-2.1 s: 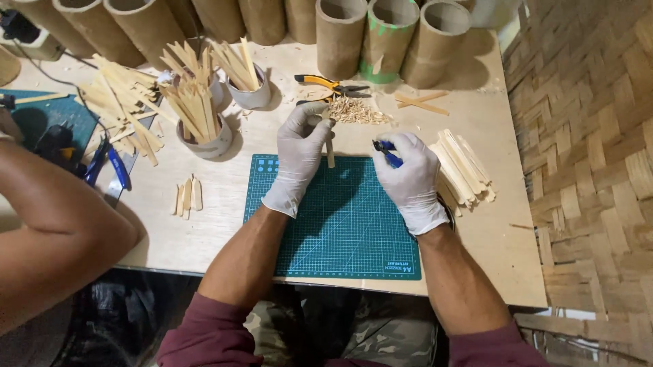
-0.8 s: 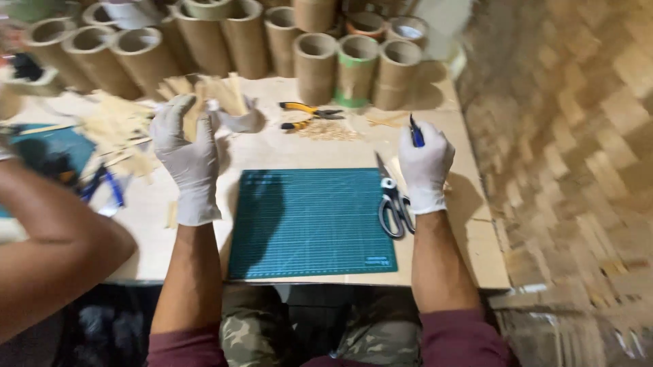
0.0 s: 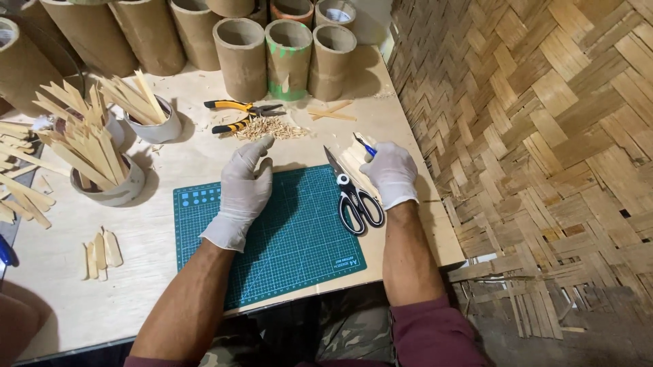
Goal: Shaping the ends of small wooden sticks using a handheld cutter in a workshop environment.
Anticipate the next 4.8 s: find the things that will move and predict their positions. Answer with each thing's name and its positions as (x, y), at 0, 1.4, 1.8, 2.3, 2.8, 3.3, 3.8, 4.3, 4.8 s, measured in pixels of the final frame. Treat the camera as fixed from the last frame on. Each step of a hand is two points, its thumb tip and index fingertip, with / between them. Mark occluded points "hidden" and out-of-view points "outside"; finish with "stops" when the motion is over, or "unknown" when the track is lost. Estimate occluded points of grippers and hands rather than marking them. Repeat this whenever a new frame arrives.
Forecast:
blue-handled cutter: (367, 148) (362, 140) (299, 147) (333, 130) (336, 125) (335, 126) (320, 142) (305, 148) (290, 155)
flat wooden stick: hidden (355, 172) (296, 172) (278, 132) (300, 156) (295, 146) (291, 177) (278, 179) (258, 159)
left hand: (269, 163)/(274, 138) (290, 173)/(287, 151) (284, 164)/(276, 151) (262, 147)/(252, 148) (292, 173)/(283, 160) (280, 164)/(275, 153) (291, 164)/(294, 169) (282, 163)/(283, 165) (259, 154)/(260, 152)
right hand: (367, 167)/(368, 162) (342, 158)/(349, 154) (285, 173)/(292, 168) (334, 134)/(321, 124) (316, 138)/(323, 128) (312, 142)/(318, 127) (299, 161)/(302, 149) (289, 160)/(289, 151) (306, 132)/(272, 148)

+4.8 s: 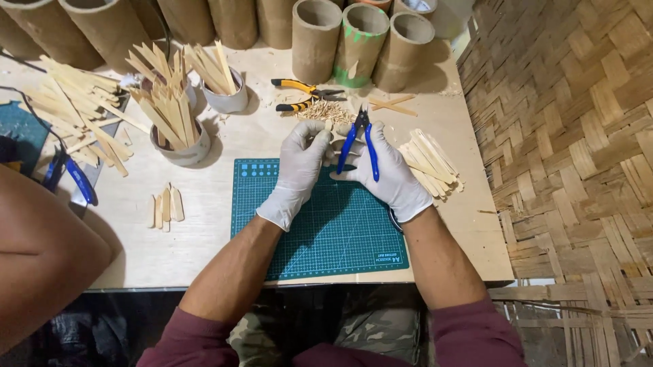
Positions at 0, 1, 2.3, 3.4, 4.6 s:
blue-handled cutter: (360, 138) (354, 150) (354, 150) stops
flat wooden stick: (325, 138) (330, 157) (327, 160) (330, 159) (334, 157)
left hand: (327, 132)/(329, 130) (338, 140)/(338, 132) (339, 140)/(336, 134) (340, 139)/(337, 133) (344, 142)/(340, 140)
right hand: (383, 116)/(342, 128) (337, 151)/(342, 142) (336, 150)/(340, 137) (340, 148)/(343, 138) (342, 149)/(357, 156)

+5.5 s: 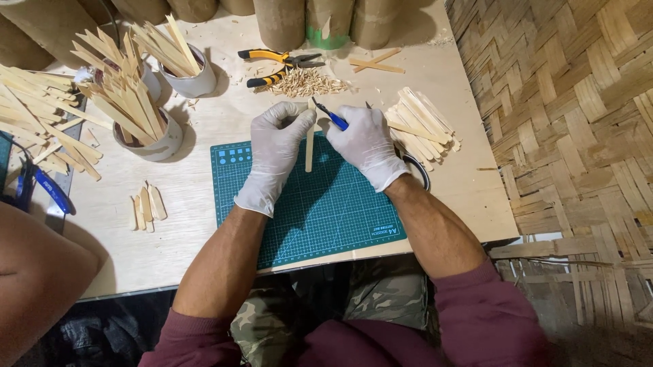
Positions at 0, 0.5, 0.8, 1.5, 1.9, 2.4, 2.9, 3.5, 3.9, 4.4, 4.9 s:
flat wooden stick: (310, 136) (297, 130) (310, 131) stops
left hand: (316, 113)/(311, 114) (289, 97)/(297, 100) (308, 105)/(306, 106) (306, 108)/(305, 105) (307, 110)/(305, 103) (309, 112)/(308, 104) (309, 111)/(307, 105) (308, 109)/(306, 104) (307, 111)/(306, 107) (314, 114)/(310, 108) (313, 116)/(310, 113)
right hand: (323, 121)/(338, 130) (323, 113)/(339, 119) (321, 118)/(328, 119) (316, 121)/(319, 115) (314, 121)/(320, 111) (315, 118)/(320, 110) (315, 119)/(321, 113) (315, 118)/(321, 117) (317, 118)/(326, 126) (325, 120)/(332, 128) (327, 117)/(334, 129)

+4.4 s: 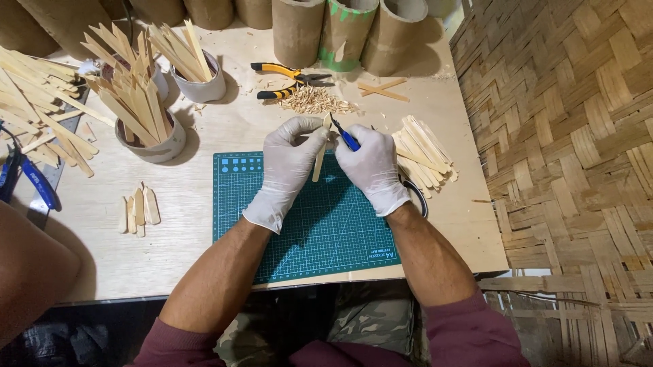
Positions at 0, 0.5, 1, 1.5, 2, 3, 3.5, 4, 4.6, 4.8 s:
blue-handled cutter: (346, 137) (346, 135) (342, 138) (344, 136) (342, 137) (353, 132) (358, 131) (434, 106) (417, 134) (420, 128)
flat wooden stick: (321, 149) (323, 151) (318, 148) (320, 149) (323, 148) (306, 115) hidden hidden hidden hidden
left hand: (331, 132)/(327, 125) (330, 134)/(326, 129) (325, 128)/(323, 126) (325, 129)/(322, 125) (327, 129)/(324, 126) (308, 122)/(306, 118) (125, 94)/(120, 87) (223, 94)/(229, 75) (342, 145)/(352, 132) (334, 135)/(339, 119)
right hand: (338, 137)/(345, 146) (341, 135)/(348, 147) (330, 139)/(332, 139) (331, 136)/(340, 141) (334, 137)/(344, 149) (328, 132)/(335, 147) (343, 135)/(341, 128) (421, 111)/(426, 116) (423, 151)/(420, 142) (419, 145)/(418, 138)

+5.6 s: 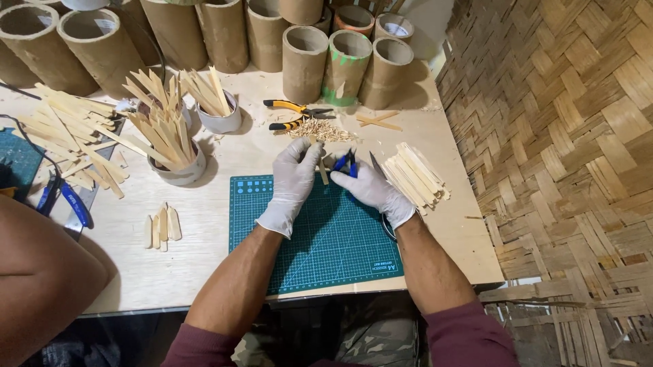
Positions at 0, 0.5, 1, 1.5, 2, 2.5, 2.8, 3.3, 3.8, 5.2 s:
blue-handled cutter: (347, 162) (365, 156) (354, 167) (361, 162) (358, 163) (359, 165) (358, 167) (359, 167) (356, 167) (349, 167)
flat wooden stick: (321, 165) (312, 163) (318, 153) (334, 172) (331, 174) (333, 173) (331, 176) stops
left hand: (320, 143)/(323, 149) (309, 141)/(312, 141) (318, 146)/(323, 147) (339, 159)/(337, 153) (339, 161)/(336, 151) (341, 165)/(338, 153) (339, 163)/(337, 152) (342, 164)/(339, 151) (342, 164)/(341, 151) (356, 162)/(346, 153)
right hand: (331, 177)/(326, 165) (370, 133)/(350, 145) (345, 163)/(332, 165) (336, 164)/(352, 180) (342, 162)/(354, 177) (343, 165)/(351, 174) (343, 168)/(350, 167) (347, 166)/(352, 173) (347, 167)/(357, 179) (341, 182)/(344, 162)

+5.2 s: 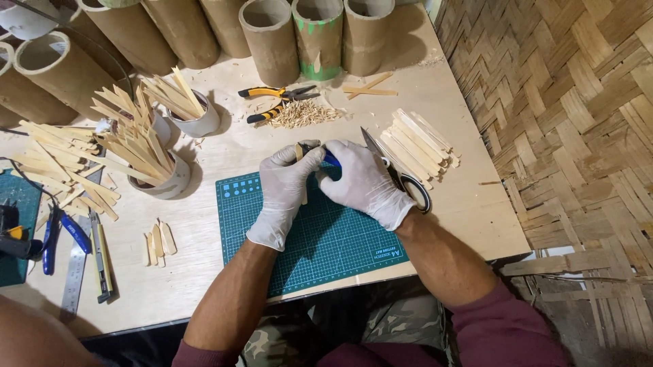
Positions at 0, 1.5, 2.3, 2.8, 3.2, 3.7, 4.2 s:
blue-handled cutter: (326, 156) (330, 152) (332, 151) (332, 152) (333, 150) stops
flat wooden stick: (302, 174) (312, 170) (312, 172) (312, 172) (313, 171) (315, 172) (303, 155)
left hand: (329, 151)/(317, 142) (319, 149)/(313, 142) (325, 149)/(319, 143) (322, 150)/(318, 143) (324, 150)/(317, 145) (327, 148)/(321, 148) (301, 141)/(307, 139)
right hand: (319, 175)/(319, 150) (325, 154)/(329, 152) (330, 155)/(330, 149) (331, 155)/(333, 150) (327, 159)/(338, 156) (331, 154)/(340, 156) (326, 148)/(340, 152)

